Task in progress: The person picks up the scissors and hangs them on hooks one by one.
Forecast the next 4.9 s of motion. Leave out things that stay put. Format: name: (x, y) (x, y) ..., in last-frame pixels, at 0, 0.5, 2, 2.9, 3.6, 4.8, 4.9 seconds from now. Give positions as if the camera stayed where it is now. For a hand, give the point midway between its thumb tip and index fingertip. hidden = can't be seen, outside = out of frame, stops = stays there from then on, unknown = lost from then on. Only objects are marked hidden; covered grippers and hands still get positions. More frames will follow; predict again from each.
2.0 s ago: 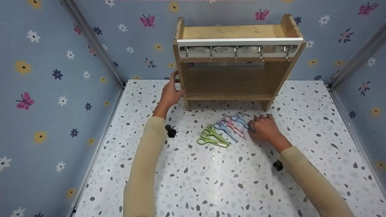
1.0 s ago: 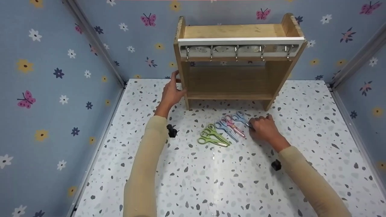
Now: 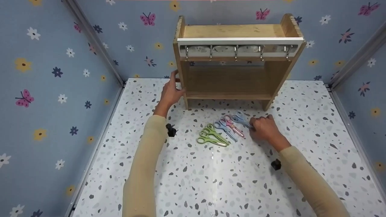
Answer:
light blue scissors: (244, 121) (243, 120) (249, 105) (250, 95) (252, 87) (264, 78) (265, 77)
right hand: (249, 126) (248, 124) (253, 109) (255, 101) (256, 95) (264, 87) (265, 86)

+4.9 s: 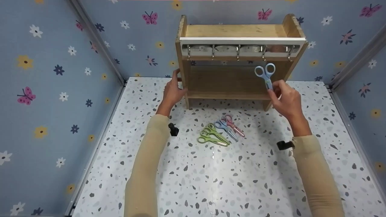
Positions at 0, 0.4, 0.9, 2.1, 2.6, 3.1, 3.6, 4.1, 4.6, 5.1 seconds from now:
light blue scissors: (267, 77) (273, 74) (280, 72) stops
right hand: (267, 86) (270, 84) (278, 81) (277, 80) (277, 80) (277, 80) (277, 79) (278, 81) (280, 82) (276, 87)

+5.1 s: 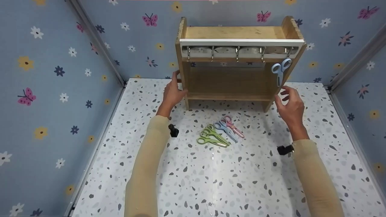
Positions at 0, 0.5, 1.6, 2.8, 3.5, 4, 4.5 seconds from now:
right hand: (275, 89) (268, 93) (253, 98) (244, 102) (236, 106) (233, 110) (231, 116)

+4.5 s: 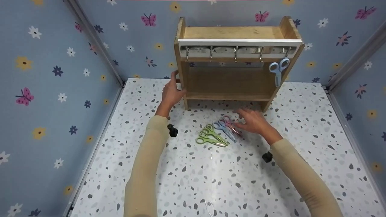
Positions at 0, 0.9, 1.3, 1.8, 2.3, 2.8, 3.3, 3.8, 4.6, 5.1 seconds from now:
right hand: (229, 116) (228, 123) (228, 125) (229, 126) (231, 128) (230, 127) (232, 129) (231, 127) stops

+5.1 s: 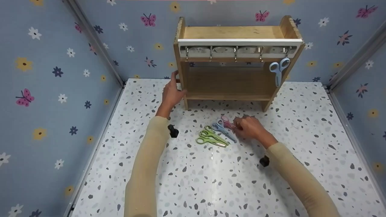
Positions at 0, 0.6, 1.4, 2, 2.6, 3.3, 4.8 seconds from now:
pink scissors: (230, 125) (231, 124) (233, 120) (236, 114) (238, 108) (241, 101) (248, 85)
right hand: (230, 125) (231, 124) (234, 120) (238, 115) (240, 110) (243, 104) (252, 89)

